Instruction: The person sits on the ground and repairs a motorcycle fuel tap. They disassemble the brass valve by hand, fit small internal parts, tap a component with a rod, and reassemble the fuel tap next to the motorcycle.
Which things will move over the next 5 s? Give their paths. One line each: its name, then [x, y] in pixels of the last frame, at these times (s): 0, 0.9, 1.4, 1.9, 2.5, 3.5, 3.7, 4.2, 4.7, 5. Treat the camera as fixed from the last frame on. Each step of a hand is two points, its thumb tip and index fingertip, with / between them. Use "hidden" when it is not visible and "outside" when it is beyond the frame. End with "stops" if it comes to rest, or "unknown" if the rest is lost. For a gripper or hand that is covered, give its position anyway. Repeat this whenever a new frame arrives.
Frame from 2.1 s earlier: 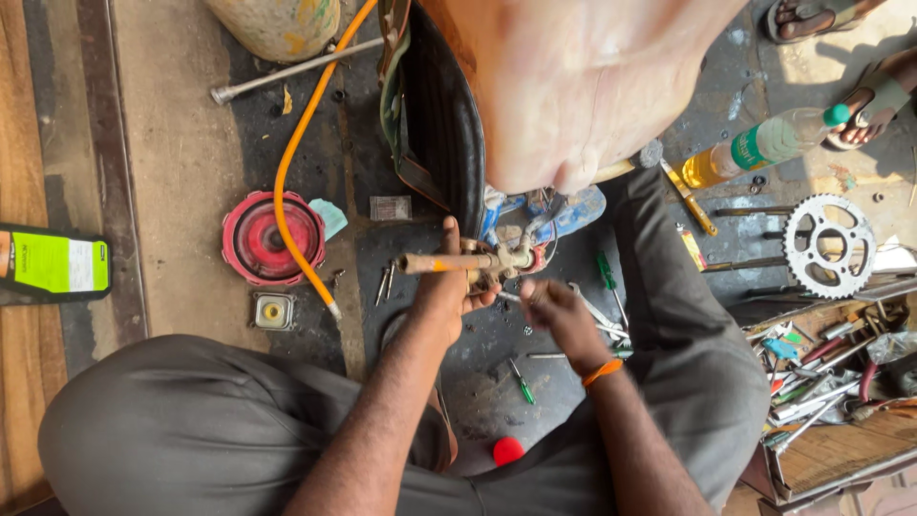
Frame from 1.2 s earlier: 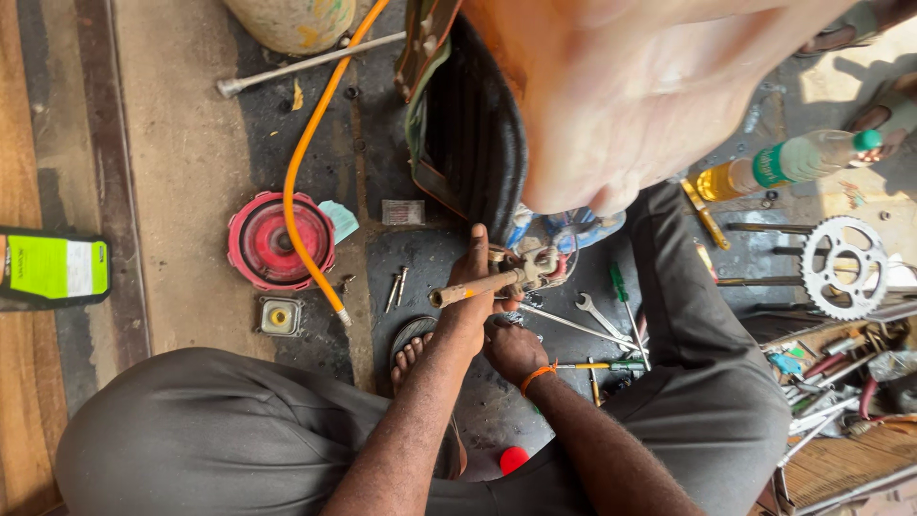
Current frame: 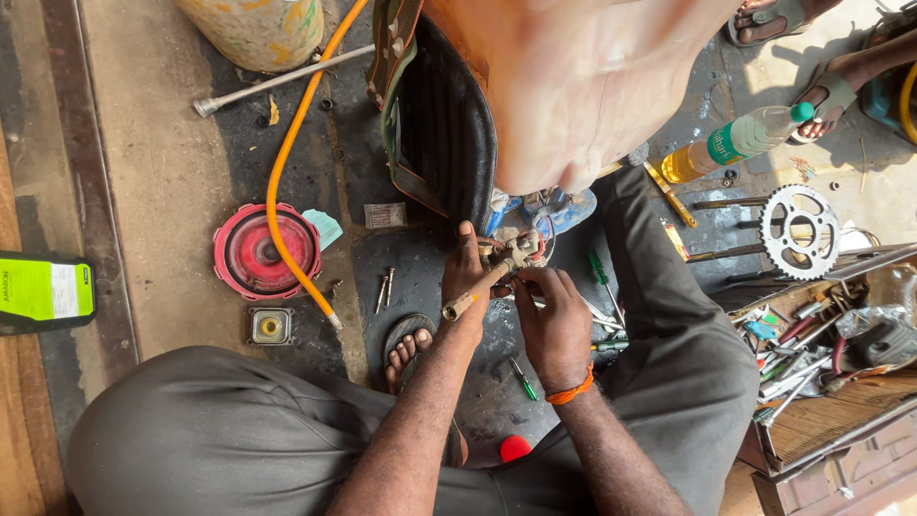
yellow screwdriver with green handle: [598, 347] [598, 347] [598, 347] [598, 347] [598, 347] [598, 347] [598, 347] [580, 347] [551, 321] [591, 314]
small steel bolt: [510, 295] [503, 296] [512, 283] [520, 270] hidden hidden hidden hidden hidden hidden
left hand: [467, 223]/[502, 249] [465, 219]/[503, 247] [466, 206]/[501, 237] [464, 207]/[499, 238] [464, 204]/[500, 235] [461, 205]/[492, 231] [462, 206]/[494, 234] [464, 194]/[497, 226] [467, 196]/[493, 222] [491, 221]/[493, 208]
right hand: [519, 286]/[523, 276] [514, 275]/[527, 273] [449, 332]/[454, 323] [535, 269]/[530, 259] [501, 241]/[498, 239] [491, 235]/[493, 231] [521, 238]/[526, 234] [584, 348]/[585, 340] [557, 338]/[553, 319] [601, 338]/[598, 317]

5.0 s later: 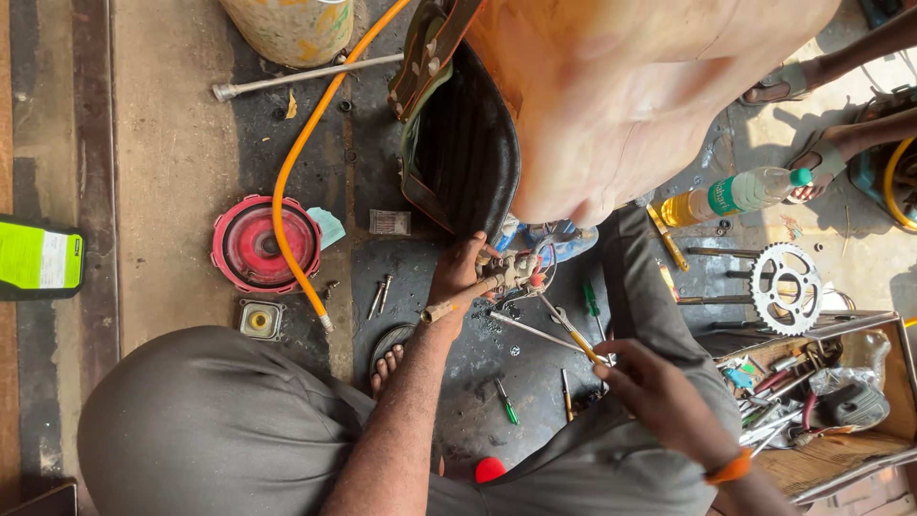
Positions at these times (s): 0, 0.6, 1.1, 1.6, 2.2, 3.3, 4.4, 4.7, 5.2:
yellow screwdriver with green handle: [587, 348] [585, 304] [585, 283] [591, 293] [588, 283] [574, 277] [573, 269] [576, 285] [594, 317]
left hand: [500, 245]/[503, 232] [483, 221]/[503, 247] [491, 230]/[503, 237] [517, 259]/[509, 215] [499, 222]/[507, 238] [503, 227]/[504, 230] [504, 237]/[504, 234] [508, 257]/[505, 227] [490, 228]/[502, 241]
right hand: [594, 372]/[592, 351] [606, 336]/[603, 302] [634, 328]/[597, 276] [614, 287]/[617, 318] [606, 279]/[610, 302] [619, 314]/[596, 275] [603, 301]/[591, 270] [595, 281]/[584, 303] [610, 350]/[603, 307]

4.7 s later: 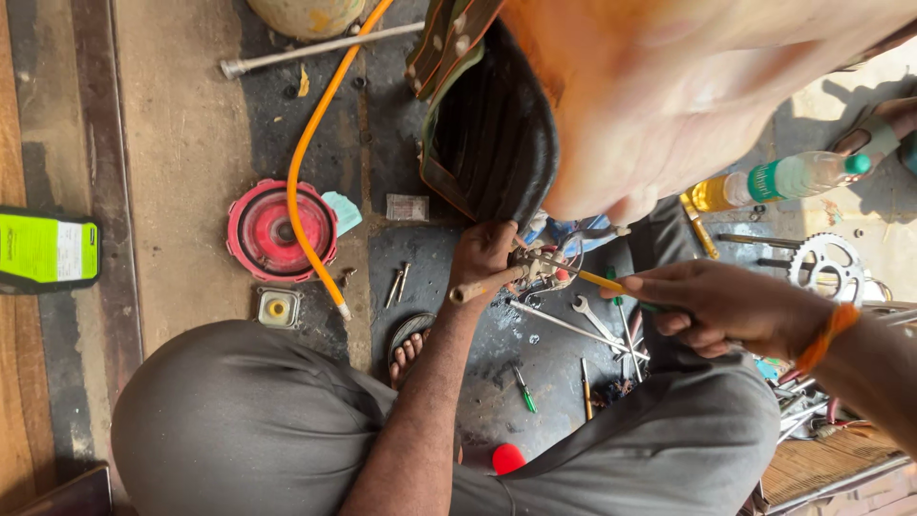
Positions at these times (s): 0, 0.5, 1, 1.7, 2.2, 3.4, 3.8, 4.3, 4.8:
yellow screwdriver with green handle: [612, 285] [631, 322] [613, 320] [611, 319] [610, 315] [609, 317] [603, 323] stops
left hand: [537, 253]/[535, 220] [519, 222]/[531, 235] [512, 216]/[530, 240] [542, 232]/[540, 213] [542, 247]/[539, 204] [535, 211]/[540, 215] [543, 230]/[534, 200] [520, 200]/[536, 236] [500, 178]/[530, 232]
right hand: [632, 282]/[618, 303] [648, 359]/[641, 311] [632, 358]/[622, 311] [626, 343]/[623, 336] [636, 343]/[638, 321] [638, 328]/[625, 337] [629, 342]/[615, 338] [633, 344]/[624, 321] [620, 337]/[621, 342]

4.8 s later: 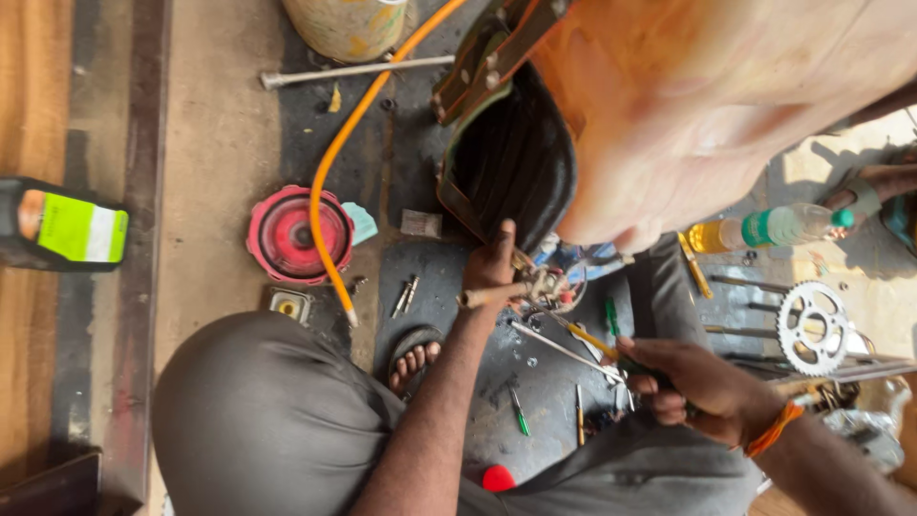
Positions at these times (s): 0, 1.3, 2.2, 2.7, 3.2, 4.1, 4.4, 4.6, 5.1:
yellow screwdriver with green handle: [599, 345] [591, 331] [607, 313] [598, 307] [598, 307] [598, 306] [597, 305] [594, 301] [607, 310]
right hand: [617, 359]/[616, 364] [642, 382]/[606, 328] [626, 353]/[611, 298] [648, 363]/[606, 296] [611, 325]/[601, 288] [627, 335]/[608, 313] [643, 356]/[621, 301] [649, 348]/[611, 299] [620, 318]/[605, 330]

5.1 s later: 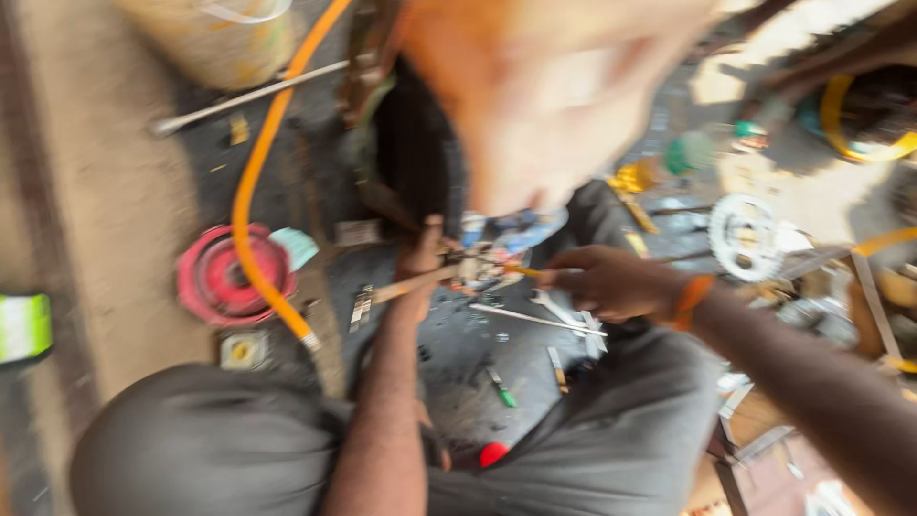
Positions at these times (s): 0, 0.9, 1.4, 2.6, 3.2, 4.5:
long T-handle socket wrench: [537, 318] [537, 318] [551, 325] [561, 321] [571, 328] [584, 357]
left hand: [442, 195]/[466, 234] [435, 204]/[470, 244] [439, 207]/[461, 236] [444, 206]/[472, 240] [431, 210]/[459, 243] [433, 204]/[460, 242]
right hand: [548, 277]/[540, 292] [623, 351]/[632, 333] [631, 326]/[644, 314] [656, 367]/[656, 355] [654, 389]/[650, 372] [704, 369]/[695, 402]

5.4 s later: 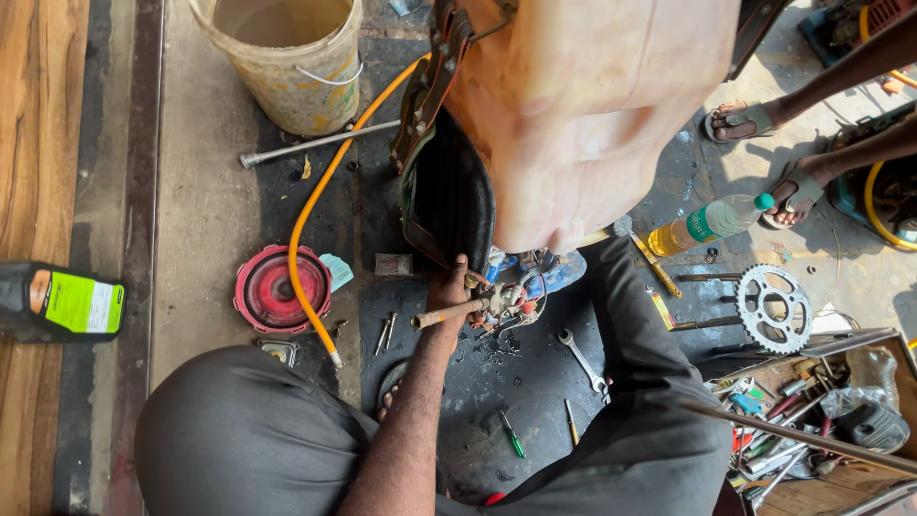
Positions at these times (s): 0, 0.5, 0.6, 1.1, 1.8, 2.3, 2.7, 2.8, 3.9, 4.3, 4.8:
long T-handle socket wrench: [810, 440] [644, 289] [637, 288] [633, 316] [651, 328] [653, 333] [647, 329] [649, 331] [655, 368] stops
left hand: [470, 231]/[497, 270] [464, 246]/[487, 276] [463, 245]/[487, 276] [462, 235]/[487, 273] [469, 229]/[490, 266] [473, 224]/[492, 265] [461, 229]/[489, 268] [465, 229]/[490, 267] [494, 247]/[492, 243] [499, 278]/[494, 259] [492, 280]/[495, 265]
right hand: [854, 378]/[838, 417] [824, 268]/[796, 301] [817, 266]/[785, 303] [740, 349]/[738, 288] [754, 359]/[723, 346] [777, 320]/[748, 303] [731, 363]/[737, 330] [733, 371]/[739, 341] [760, 427]/[756, 420] [744, 441]/[753, 415] [730, 420]/[742, 397]

